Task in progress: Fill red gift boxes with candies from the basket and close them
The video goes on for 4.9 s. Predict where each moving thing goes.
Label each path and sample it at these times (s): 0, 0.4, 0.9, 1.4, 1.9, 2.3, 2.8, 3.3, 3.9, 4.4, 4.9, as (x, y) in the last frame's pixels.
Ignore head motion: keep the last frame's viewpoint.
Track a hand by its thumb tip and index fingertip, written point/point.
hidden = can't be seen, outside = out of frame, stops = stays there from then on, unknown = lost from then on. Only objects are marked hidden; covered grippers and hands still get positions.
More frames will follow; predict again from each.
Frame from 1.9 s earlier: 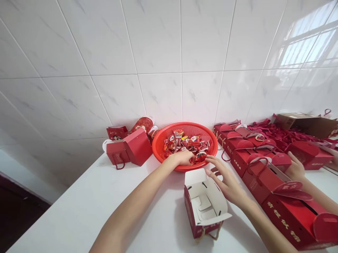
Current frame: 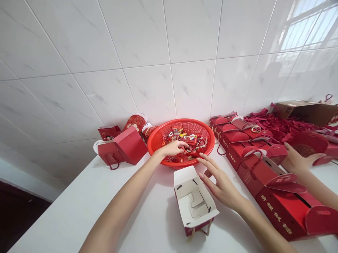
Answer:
left hand: (183, 151)/(189, 148) (176, 157)/(177, 158) (176, 164)/(180, 165) unknown

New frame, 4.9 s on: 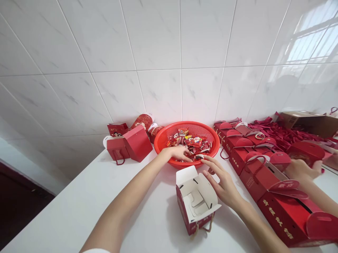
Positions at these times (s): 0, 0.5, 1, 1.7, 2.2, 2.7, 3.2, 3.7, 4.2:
left hand: (191, 161)/(191, 157) (188, 160)/(190, 163) (190, 136)/(196, 134) (185, 143)/(190, 135) (198, 160)/(199, 151) (197, 158)/(196, 156) (199, 145)/(195, 148) (199, 158)/(202, 151) (199, 157)/(203, 156)
right hand: (204, 171)/(200, 162) (202, 145)/(198, 143) (192, 139)/(194, 136) (196, 133)/(199, 133) (202, 130)/(203, 131) stops

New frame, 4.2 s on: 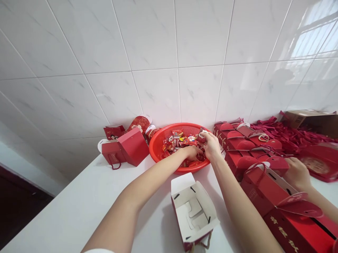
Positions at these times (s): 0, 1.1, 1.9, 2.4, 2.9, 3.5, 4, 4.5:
left hand: (198, 161)/(202, 160) (192, 142)/(192, 129) (192, 130)/(193, 129) (192, 135)/(194, 130) (184, 140)/(191, 133) (181, 147)/(180, 145) (186, 148)/(194, 145) (184, 149)/(185, 145)

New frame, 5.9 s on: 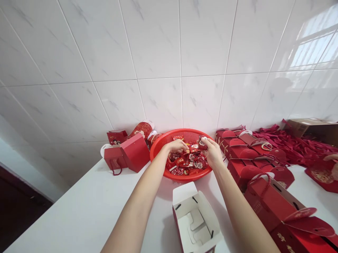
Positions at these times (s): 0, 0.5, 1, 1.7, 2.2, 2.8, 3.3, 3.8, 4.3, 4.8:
dark red candy packet: (202, 144) (202, 144) (200, 145) (202, 144) (201, 144) (197, 144) (196, 146) (193, 144) (192, 189) (191, 241)
small red and gold candy: hidden hidden hidden hidden hidden hidden hidden (176, 156) (179, 172) (183, 205)
right hand: (200, 138)/(201, 139) (200, 139)/(201, 140) (200, 138)/(201, 140) (200, 138)/(201, 140) (198, 139)/(199, 141) (195, 140)/(195, 141) (194, 143)/(194, 143) (199, 145)/(194, 143) (193, 194)/(189, 194) (190, 204)/(178, 206)

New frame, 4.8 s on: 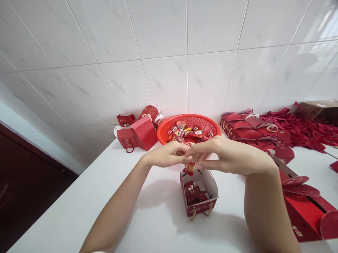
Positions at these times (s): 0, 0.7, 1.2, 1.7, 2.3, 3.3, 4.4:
red gift box with gold rope handles: (199, 192) (196, 194) (196, 189) (197, 178) (197, 177) (193, 175) (220, 177)
small red and gold candy: (189, 169) (186, 199) hidden hidden hidden hidden hidden
left hand: (196, 159)/(193, 165) (187, 180)/(195, 169) (189, 195)/(202, 174) (192, 186)/(197, 177) (192, 173)/(192, 168) (192, 177)/(185, 172) (208, 206)/(221, 166)
right hand: (195, 165)/(185, 167) (206, 198)/(198, 175) (204, 175)/(209, 172) (208, 173)/(207, 171) (206, 175)/(202, 174) (208, 178)/(206, 167) (240, 149)/(241, 155)

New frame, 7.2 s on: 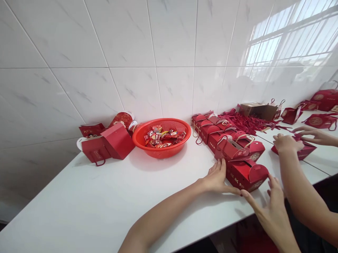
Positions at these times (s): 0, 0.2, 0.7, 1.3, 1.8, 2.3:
red gift box with gold lettering and rounded flaps: (247, 174) (250, 172) (255, 175) (250, 174) stops
plain red gift box: (118, 141) (118, 141) (118, 141) (117, 142) (121, 159) (169, 182)
right hand: (244, 188)/(268, 170) (242, 180)/(270, 167) (246, 179)/(273, 170) (238, 179)/(249, 170) (193, 186)/(189, 182) (166, 168)/(162, 162)

